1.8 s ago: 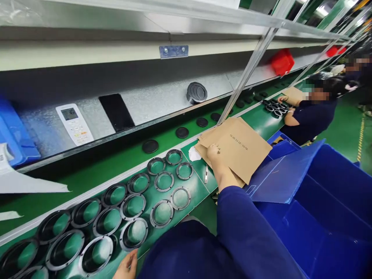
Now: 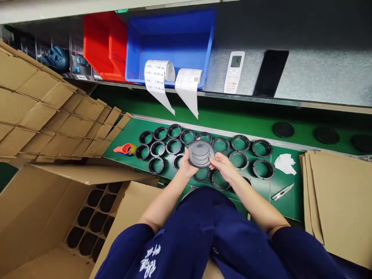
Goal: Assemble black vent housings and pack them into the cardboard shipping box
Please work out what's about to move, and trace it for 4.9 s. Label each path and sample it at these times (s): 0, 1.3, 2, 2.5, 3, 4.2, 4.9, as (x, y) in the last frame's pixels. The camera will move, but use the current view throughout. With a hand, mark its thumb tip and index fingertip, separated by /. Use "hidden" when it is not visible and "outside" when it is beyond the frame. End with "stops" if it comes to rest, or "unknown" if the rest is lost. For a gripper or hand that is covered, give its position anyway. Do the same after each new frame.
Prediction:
black louvered vent cover: (201, 153) (203, 158) (262, 144) stops
black louvered vent cover: (283, 130) (283, 130) (283, 130) (283, 130) (260, 123) (217, 168) (221, 168)
left hand: (187, 146)/(200, 141) (195, 145)/(207, 150) (200, 160)/(204, 161) (198, 164)/(200, 162) (206, 161)/(206, 159) (197, 151)/(220, 154) (215, 152)/(226, 157)
right hand: (210, 159)/(215, 163) (200, 175)/(201, 156) (250, 148)/(266, 137) (257, 135)/(264, 130) (260, 124)/(266, 131) (232, 156)/(218, 157) (218, 185)/(215, 154)

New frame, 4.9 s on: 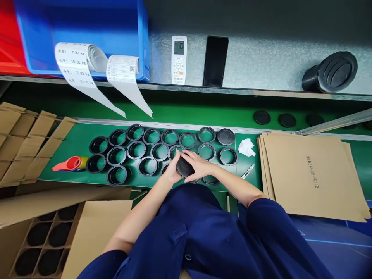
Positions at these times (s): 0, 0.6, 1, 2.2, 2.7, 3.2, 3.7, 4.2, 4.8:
black louvered vent cover: (226, 136) (226, 136) (226, 136) hidden (47, 243) (83, 221) (83, 219) (84, 219) (88, 217)
black louvered vent cover: (185, 167) (205, 135) (205, 134) (140, 182) (56, 256) (91, 234) stops
black vent housing ring: (206, 135) (206, 135) (206, 135) (141, 186) hidden hidden hidden hidden hidden
left hand: (179, 151)/(191, 154) (212, 170)/(211, 165) (205, 172)/(205, 166) (154, 194)/(132, 176) (70, 253)/(45, 252) (98, 233)/(83, 225) (95, 232)/(85, 227) (94, 234)/(86, 228) (92, 235)/(85, 229)
right hand: (184, 185)/(178, 153) (200, 141)/(206, 125) (195, 131)/(201, 121) unknown

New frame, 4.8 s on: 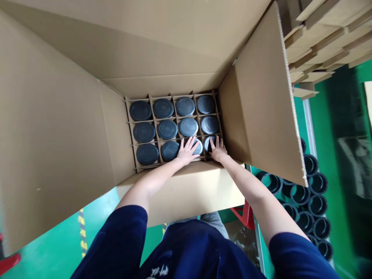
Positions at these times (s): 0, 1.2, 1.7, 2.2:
right hand: (209, 153)/(211, 139) (266, 216)/(261, 209) unknown

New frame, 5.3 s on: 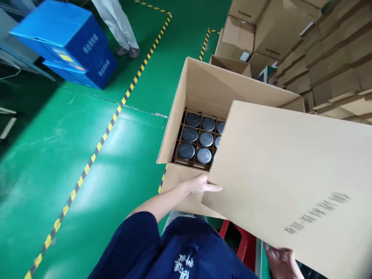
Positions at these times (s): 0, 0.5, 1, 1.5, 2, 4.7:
printed cardboard sheet: (296, 182) (198, 152) (228, 140) (215, 138) (212, 141) (213, 142)
left hand: (221, 192)/(225, 185) (102, 166)/(145, 140) (211, 161)/(213, 150) (209, 160)/(208, 148) (206, 161)/(205, 149) (209, 117)/(199, 105)

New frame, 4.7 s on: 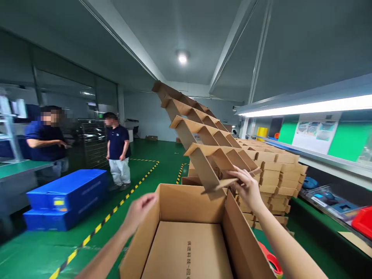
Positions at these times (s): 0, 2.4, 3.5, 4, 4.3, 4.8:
cardboard divider grid: (203, 139) (200, 250) (235, 256) stops
left hand: (159, 199)/(159, 198) (162, 262)/(159, 259) outside unknown
right hand: (233, 181)/(226, 174) (232, 278)/(225, 277) outside unknown

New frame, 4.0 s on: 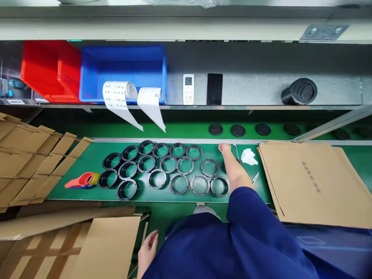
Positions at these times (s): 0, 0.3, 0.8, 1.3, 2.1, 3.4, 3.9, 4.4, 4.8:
black louvered vent cover: (216, 129) (214, 129) (187, 138) (166, 164) (183, 171) (233, 162) (233, 158) (232, 161) (232, 161)
black louvered vent cover: (238, 130) (238, 130) (238, 130) (238, 130) (238, 130) (238, 130) (238, 130) (227, 128) (196, 139)
right hand: (219, 140)/(218, 142) (218, 132)/(216, 134) (189, 142)/(193, 145) (180, 164)/(179, 169) (193, 170)/(187, 166) (225, 166)/(240, 157) (226, 157)/(235, 151) (230, 129)/(229, 131) (198, 145)/(198, 148)

